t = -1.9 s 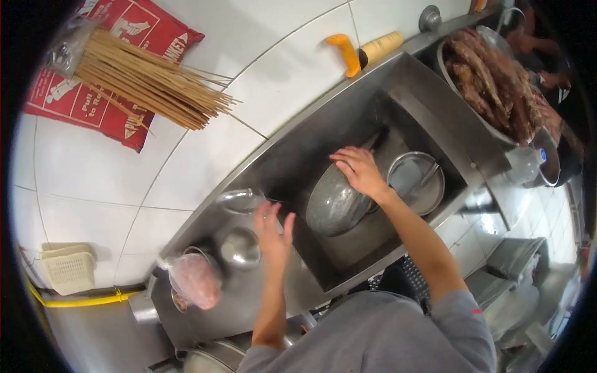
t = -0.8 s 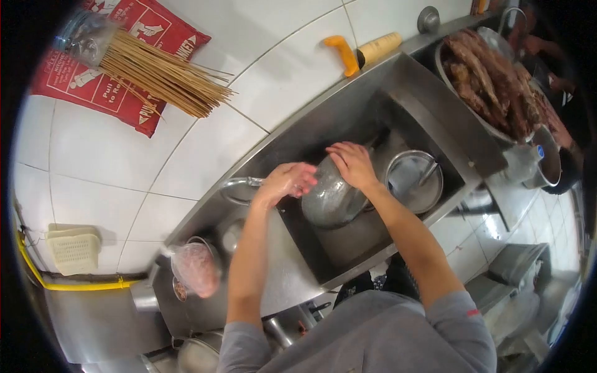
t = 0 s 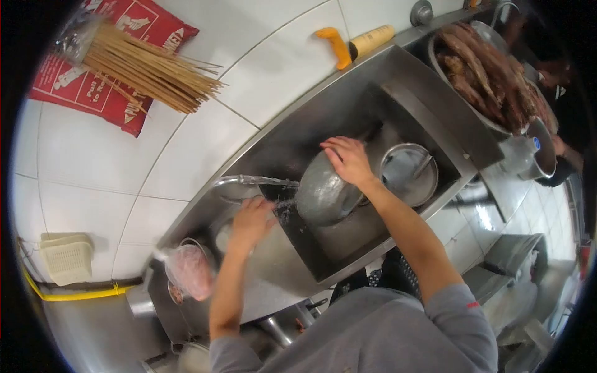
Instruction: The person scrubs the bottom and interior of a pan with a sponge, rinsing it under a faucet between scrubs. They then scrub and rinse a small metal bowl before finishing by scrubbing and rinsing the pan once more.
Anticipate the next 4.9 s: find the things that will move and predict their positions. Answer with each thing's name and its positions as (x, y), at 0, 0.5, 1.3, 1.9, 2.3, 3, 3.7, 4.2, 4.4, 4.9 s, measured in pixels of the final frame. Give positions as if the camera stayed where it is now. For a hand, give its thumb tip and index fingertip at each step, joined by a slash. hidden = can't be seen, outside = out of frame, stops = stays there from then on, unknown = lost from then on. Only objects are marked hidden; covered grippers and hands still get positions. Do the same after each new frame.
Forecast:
metal pan with black handle: (327, 190) (330, 189) (343, 182) (350, 189) (349, 188) (342, 178) (353, 182) (347, 194) (347, 194) (338, 192)
dark gray scouring pad: (397, 170) (397, 170) (398, 168) (389, 157) (367, 151) (355, 180) (351, 196) (367, 157) (369, 154) (352, 165)
left hand: (271, 212)/(271, 202) (251, 217)/(258, 212) (340, 152)/(322, 157) (328, 182)/(327, 200) (347, 198)/(336, 216) (315, 181)/(315, 205) (316, 183)/(320, 207) (317, 184)/(318, 209) (325, 195)/(320, 209) (344, 214)/(330, 197)
right hand: (328, 150)/(324, 142) (330, 149)/(326, 143) (390, 181)/(392, 177) (385, 157)/(384, 148) (366, 150)/(363, 145) (339, 199)/(339, 182) (332, 215)/(331, 196) (368, 159)/(365, 152) (369, 155)/(364, 149) (347, 191)/(337, 178)

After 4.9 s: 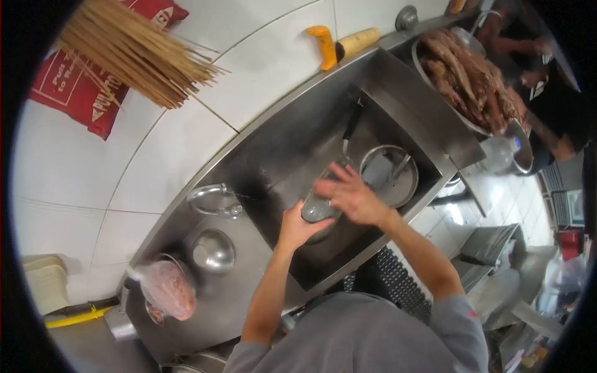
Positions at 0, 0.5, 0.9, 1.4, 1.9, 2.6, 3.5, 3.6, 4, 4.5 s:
metal pan with black handle: (323, 198) (324, 199) (322, 199) (321, 201) (327, 198) (328, 188) (320, 205) (319, 205) (308, 209) (318, 201)
dark gray scouring pad: (340, 169) (335, 168) (329, 184) (337, 175) (343, 164) (330, 181) (332, 167) (331, 167) (322, 176) (337, 161)
left hand: (330, 219)/(314, 202) (333, 219)/(316, 207) (331, 218)/(315, 207) (331, 216)/(315, 204) (331, 219)/(316, 208) (329, 215)/(315, 204) (311, 230)/(308, 223) (311, 229)/(307, 222) (308, 226)/(303, 221) (306, 224)/(301, 218)
right hand: (334, 196)/(322, 183) (338, 190)/(325, 177) (341, 217)/(317, 206) (332, 209)/(316, 198) (344, 187)/(332, 170) (329, 216)/(310, 206) (335, 174)/(330, 161) (334, 175)/(329, 165) (319, 203)/(305, 197) (341, 166)/(337, 156)

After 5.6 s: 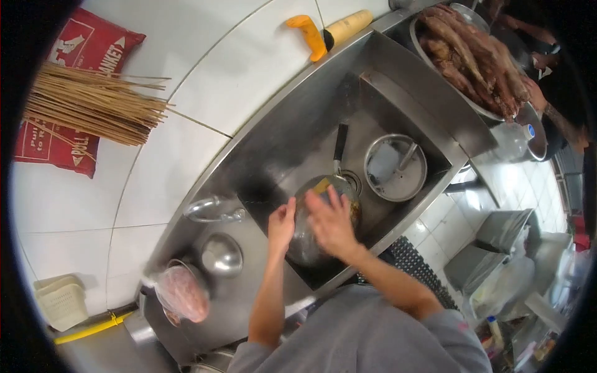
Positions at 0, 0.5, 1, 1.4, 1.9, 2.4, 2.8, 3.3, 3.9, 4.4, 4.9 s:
metal pan with black handle: (312, 221) (315, 219) (316, 218) (329, 211) (313, 220) (325, 213) (313, 220) (321, 212) (323, 220) stops
dark gray scouring pad: (326, 196) (344, 195) (340, 207) (328, 226) (350, 192) (325, 229) (343, 204) (334, 229) (377, 174) (367, 204) (353, 210)
left hand: (291, 197)/(296, 207) (287, 204)/(295, 217) (292, 221)/(290, 231) (288, 233)/(289, 239) (282, 232)/(282, 237) stops
right hand: (312, 217)/(310, 198) (324, 210)/(325, 191) (319, 227)/(321, 204) (308, 248)/(308, 224) (328, 205)/(334, 185) (309, 253)/(305, 229) (322, 220)/(324, 199) (315, 243)/(327, 219) (377, 182)/(375, 174) (365, 214)/(371, 201) (349, 224)/(356, 192)

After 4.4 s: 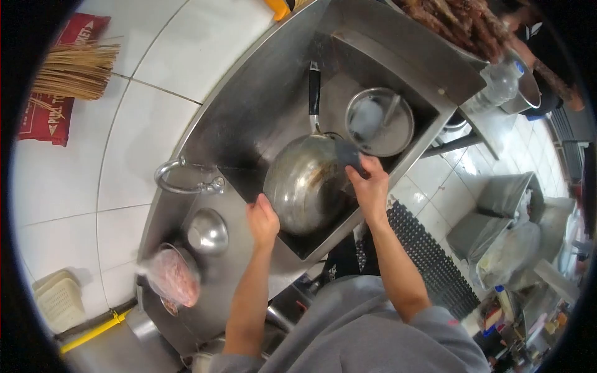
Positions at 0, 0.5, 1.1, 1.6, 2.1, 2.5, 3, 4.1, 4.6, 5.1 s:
metal pan with black handle: (306, 184) (304, 184) (306, 184) (301, 184) (308, 182) (304, 172) (301, 183) (298, 182) (304, 173) (302, 176)
dark gray scouring pad: (349, 157) (333, 163) (342, 153) (316, 154) (360, 134) (315, 178) (325, 152) (333, 163) (318, 187) (325, 182)
right hand: (347, 167)/(353, 153) (328, 177)/(336, 145) (356, 160)/(356, 137) (317, 186)/(304, 167) (366, 142)/(368, 126) (296, 204)/(301, 176) (312, 154)/(322, 136) (309, 178)/(324, 153) (298, 202)/(306, 174) (302, 197)/(319, 174)

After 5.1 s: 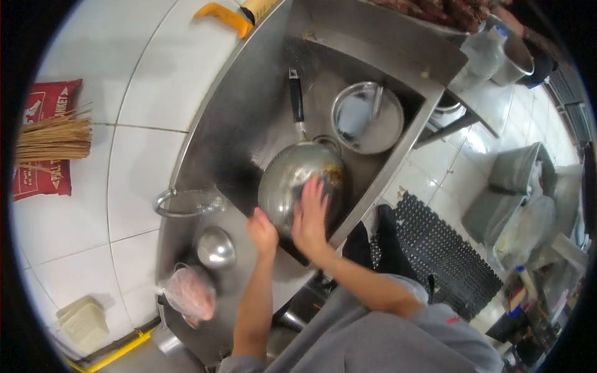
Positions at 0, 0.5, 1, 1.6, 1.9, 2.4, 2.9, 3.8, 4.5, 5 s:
dark gray scouring pad: (315, 189) (318, 178) (309, 179) (301, 176) (303, 167) (303, 156) (272, 180) (288, 173) (268, 193) (325, 161)
right hand: (295, 207)/(307, 182) (298, 193)/(302, 166) (293, 205)/(293, 179) (291, 204)/(284, 181) (291, 194)/(288, 170) (295, 191)/(286, 171) (269, 206)/(265, 192) (280, 193)/(276, 177) (266, 211)/(261, 202) (311, 165)/(320, 147)

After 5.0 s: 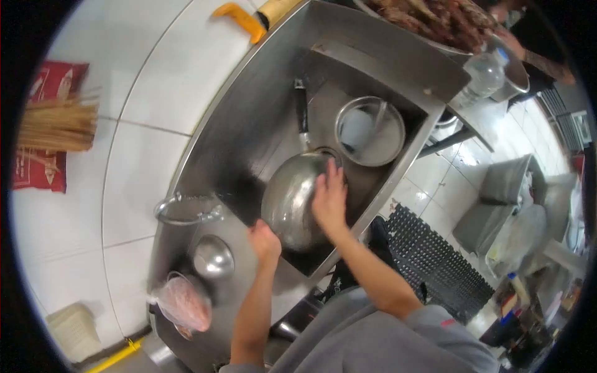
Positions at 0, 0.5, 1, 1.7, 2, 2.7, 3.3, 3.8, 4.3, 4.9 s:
dark gray scouring pad: (331, 173) (337, 174) (325, 179) (333, 170) (324, 163) (303, 181) (288, 186) (224, 240) (237, 198) (237, 204)
right hand: (318, 175)/(326, 158) (333, 172)/(341, 165) (315, 182)/(325, 170) (328, 169)/(335, 163) (306, 172)/(312, 153) (295, 209)/(291, 184) (281, 208)/(276, 191) (210, 230)/(238, 230) (224, 200)/(229, 183) (222, 200)/(230, 193)

